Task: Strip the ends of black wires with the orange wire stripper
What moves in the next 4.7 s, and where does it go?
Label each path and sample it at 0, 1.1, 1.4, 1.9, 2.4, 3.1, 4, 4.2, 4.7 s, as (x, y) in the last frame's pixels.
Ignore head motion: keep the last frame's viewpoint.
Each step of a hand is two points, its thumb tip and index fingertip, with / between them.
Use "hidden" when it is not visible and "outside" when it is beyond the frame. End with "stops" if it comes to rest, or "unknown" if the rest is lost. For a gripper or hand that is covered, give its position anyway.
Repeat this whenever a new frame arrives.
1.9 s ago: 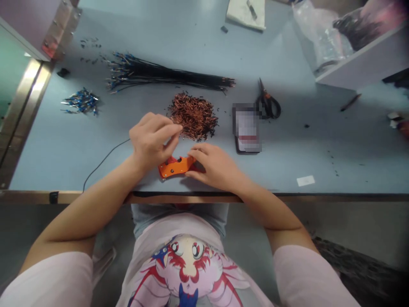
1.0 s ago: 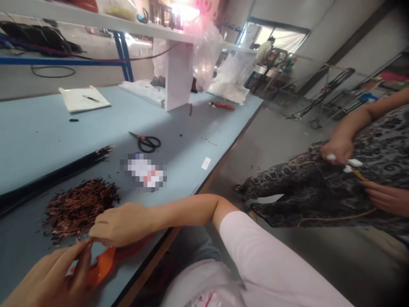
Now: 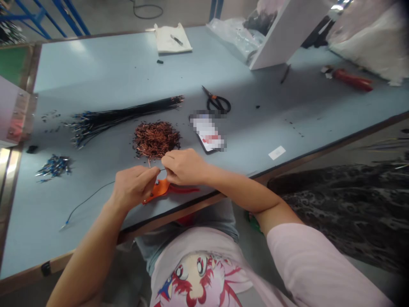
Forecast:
orange wire stripper: (162, 188) (162, 188) (162, 188) (161, 188) (158, 158) (161, 157) (158, 164) stops
black wire with blue terminal: (107, 184) (103, 188) (100, 186) (97, 198) (92, 202) (95, 205) (102, 206) stops
right hand: (167, 170)/(164, 169) (163, 163)/(163, 163) (167, 158)/(170, 164) (175, 200)/(167, 180) (173, 170)/(165, 166) (158, 170)/(159, 165) (162, 179)/(156, 177) (162, 180)/(157, 179) (159, 180)/(162, 180)

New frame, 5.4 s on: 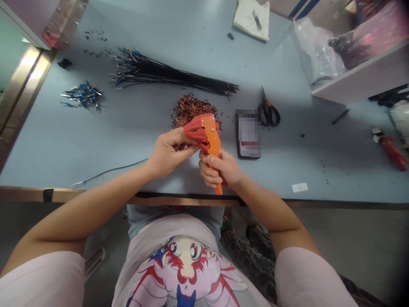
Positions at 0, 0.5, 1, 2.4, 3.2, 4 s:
orange wire stripper: (212, 143) (222, 133) (217, 137) (212, 140) stops
black wire with blue terminal: (136, 163) (127, 156) (120, 150) (123, 137) (126, 138) (126, 141)
left hand: (198, 147)/(202, 147) (177, 134)/(177, 135) (169, 130)/(171, 129) (179, 123)/(181, 127) (182, 127)/(183, 132) (183, 128)/(184, 133)
right hand: (206, 157)/(207, 163) (224, 130)/(212, 138) (211, 142)/(207, 141) (202, 160)/(202, 150) (201, 166)/(202, 157) (200, 164)/(204, 157)

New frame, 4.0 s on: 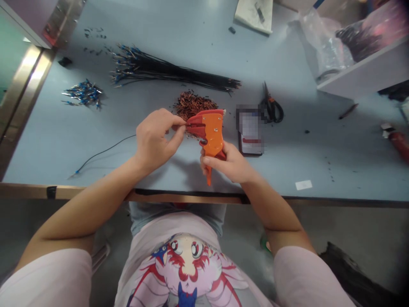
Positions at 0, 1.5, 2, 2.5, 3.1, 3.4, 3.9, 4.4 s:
orange wire stripper: (213, 140) (201, 147) (192, 163) (190, 163) (190, 163) (190, 164) (214, 131) (218, 133)
black wire with blue terminal: (125, 138) (105, 138) (134, 137) (124, 135) (122, 139) (120, 141) (120, 143) (127, 145)
left hand: (182, 125)/(184, 130) (156, 103)/(156, 108) (188, 137)/(188, 141) (177, 134)/(176, 138) (173, 125)/(176, 127) (169, 118)/(173, 120) (166, 110)/(167, 115) (181, 126)/(185, 129)
right hand: (200, 160)/(204, 154) (198, 166)/(201, 153) (200, 154)/(203, 149) (225, 140)/(220, 148) (213, 142)/(211, 140) (201, 177)/(200, 157) (223, 151)/(210, 144) (215, 151)/(204, 148)

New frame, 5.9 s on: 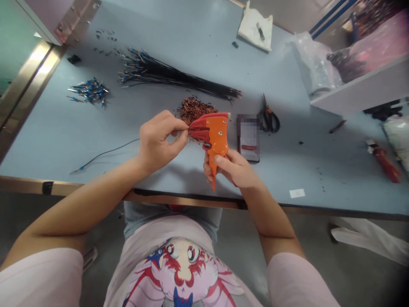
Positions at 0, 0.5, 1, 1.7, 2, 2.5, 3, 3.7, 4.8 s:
orange wire stripper: (217, 142) (217, 140) (189, 160) (190, 164) stops
black wire with blue terminal: (130, 142) (130, 143) (122, 131) (144, 139) (143, 143) (143, 142) (125, 140) (141, 142) (145, 137)
left hand: (184, 129)/(186, 135) (184, 127)/(185, 132) (179, 122)/(182, 127) (194, 147)/(195, 151) (191, 141)/(192, 147) (191, 138)/(190, 143) (174, 122)/(175, 127) (193, 144)/(189, 148) (182, 140)/(179, 146)
right hand: (213, 156)/(208, 162) (216, 156)/(205, 159) (190, 170)/(194, 156) (208, 149)/(204, 154) (215, 143)/(210, 150) (219, 135)/(214, 140) (229, 132)/(224, 125) (215, 144)/(207, 145) (226, 141)/(223, 144)

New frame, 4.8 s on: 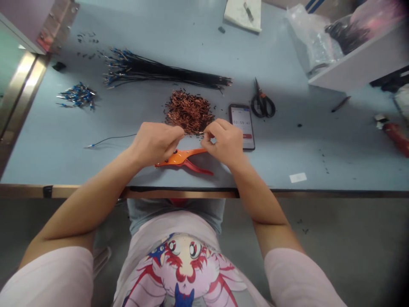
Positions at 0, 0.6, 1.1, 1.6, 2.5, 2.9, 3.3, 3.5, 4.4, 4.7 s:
orange wire stripper: (181, 158) (181, 158) (178, 158) (218, 118) (199, 136) (198, 137) (200, 137) (201, 137) (211, 124) (212, 125)
black wire with blue terminal: (132, 135) (123, 136) (113, 134) (115, 139) (136, 144) (135, 144) (135, 144) (136, 144) (124, 140) (124, 141)
left hand: (170, 134)/(168, 141) (169, 122)/(171, 124) (152, 107)/(154, 108) (157, 104)/(156, 106) (184, 139)/(194, 142) (182, 138)/(194, 143) (184, 140)/(195, 143) (185, 140)/(195, 143) (175, 129)/(180, 127) (174, 128)/(179, 127)
right hand: (216, 131)/(213, 135) (209, 139)/(200, 139) (186, 172)/(182, 154) (217, 139)/(205, 127) (207, 149)/(190, 145) (209, 146)/(191, 146) (206, 144)/(196, 149) (203, 145)/(196, 150) (207, 136)/(206, 131) (211, 137)/(207, 131)

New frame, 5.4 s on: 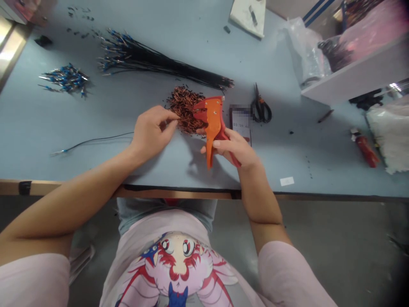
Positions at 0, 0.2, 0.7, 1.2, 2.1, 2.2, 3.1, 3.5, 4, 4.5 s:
orange wire stripper: (214, 126) (215, 125) (208, 129) (212, 125) (208, 131) (207, 131) (205, 131) (214, 127) (206, 132) (210, 129)
black wire with blue terminal: (120, 135) (121, 133) (121, 135) (123, 133) (117, 131) (117, 132) (119, 136) (116, 134) (130, 144) (121, 140)
left hand: (176, 122)/(180, 123) (178, 120)/(182, 122) (177, 123)/(178, 124) (178, 125)/(180, 127) (176, 118)/(180, 119) (176, 118)/(181, 120) (175, 123)/(177, 128) (175, 116)/(172, 122) (191, 134)/(190, 136) (180, 127)/(177, 131)
right hand: (208, 144)/(203, 132) (211, 146)/(204, 129) (204, 152)/(197, 133) (205, 147)/(202, 129) (200, 152)/(198, 139) (200, 153)/(197, 140) (197, 146)/(209, 156) (212, 151)/(200, 143) (203, 158)/(194, 147) (205, 154)/(198, 143)

